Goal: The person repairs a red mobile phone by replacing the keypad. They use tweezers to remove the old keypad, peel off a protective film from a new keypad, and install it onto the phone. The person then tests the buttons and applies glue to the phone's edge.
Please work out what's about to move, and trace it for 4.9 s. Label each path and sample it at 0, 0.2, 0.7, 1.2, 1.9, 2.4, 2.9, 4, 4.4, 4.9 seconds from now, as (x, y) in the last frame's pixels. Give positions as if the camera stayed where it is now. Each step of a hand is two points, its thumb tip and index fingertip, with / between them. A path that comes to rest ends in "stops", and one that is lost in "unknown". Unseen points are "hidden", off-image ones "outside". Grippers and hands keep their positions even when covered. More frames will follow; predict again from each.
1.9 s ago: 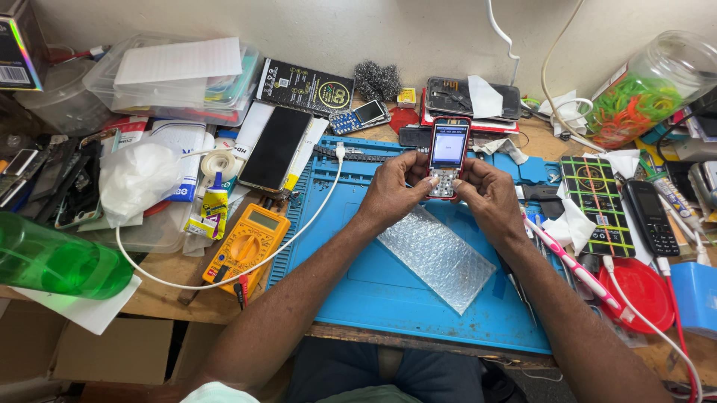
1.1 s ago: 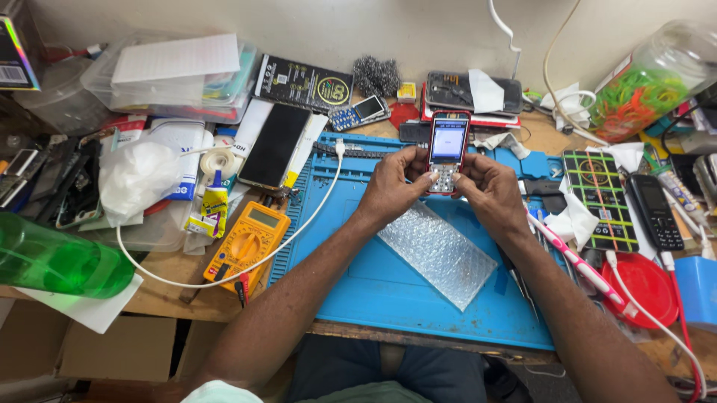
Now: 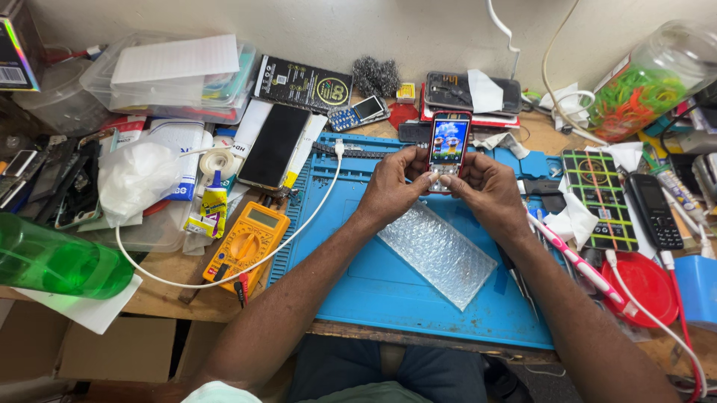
left hand: (437, 173)/(436, 158) (438, 174)/(437, 158) (440, 167)/(438, 157) (433, 176)/(438, 160) (440, 181)/(441, 160) (441, 184)/(441, 160) (439, 188)/(439, 160) (440, 184)/(438, 166) (438, 175)/(435, 167) (436, 166)/(435, 162)

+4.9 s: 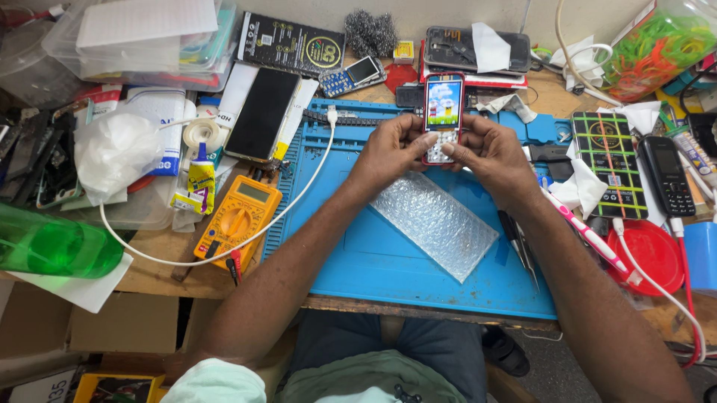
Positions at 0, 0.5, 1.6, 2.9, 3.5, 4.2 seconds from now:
red mobile phone: (443, 119) (420, 205) (433, 210) (418, 214) stops
white keypad dome sheet: (440, 147) (444, 215) (445, 216) (461, 203) stops
yellow glue tube: (199, 181) (199, 181) (199, 181) (199, 181) (199, 181) (276, 269)
blue glue cap: (202, 150) (202, 150) (202, 150) (202, 150) (202, 150) (224, 264)
left hand: (434, 134)/(433, 130) (430, 120)/(419, 109) (425, 232)/(441, 196) (295, 280)/(281, 247) (155, 194)/(152, 185) (263, 285)/(250, 256)
right hand: (446, 147)/(442, 123) (453, 206)/(449, 193) (465, 241)/(464, 233) (480, 225)/(479, 192) (471, 248)/(492, 227) (447, 332)/(458, 290)

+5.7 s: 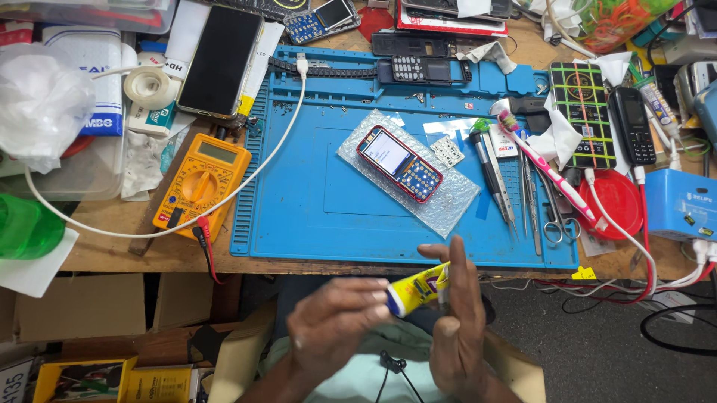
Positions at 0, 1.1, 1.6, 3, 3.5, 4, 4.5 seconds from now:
red mobile phone: (400, 163) (400, 163) (400, 163) (398, 170) (385, 168) stops
yellow glue tube: (418, 290) (530, 226) (452, 187) (455, 193) (536, 201) (475, 180) (459, 180)
blue glue cap: (383, 300) (317, 207) hidden hidden hidden hidden hidden
left hand: (384, 316)/(382, 310) (322, 216)/(316, 202) (382, 195)/(395, 118) (386, 183)/(397, 133) (408, 209)/(418, 125) (372, 213)/(358, 191) (367, 196)/(351, 148)
right hand: (445, 297)/(459, 247) (513, 224)/(523, 218) (449, 190)/(453, 178) (456, 194)/(460, 186) (539, 205)/(531, 202) (474, 185)/(482, 173) (453, 182)/(458, 169)

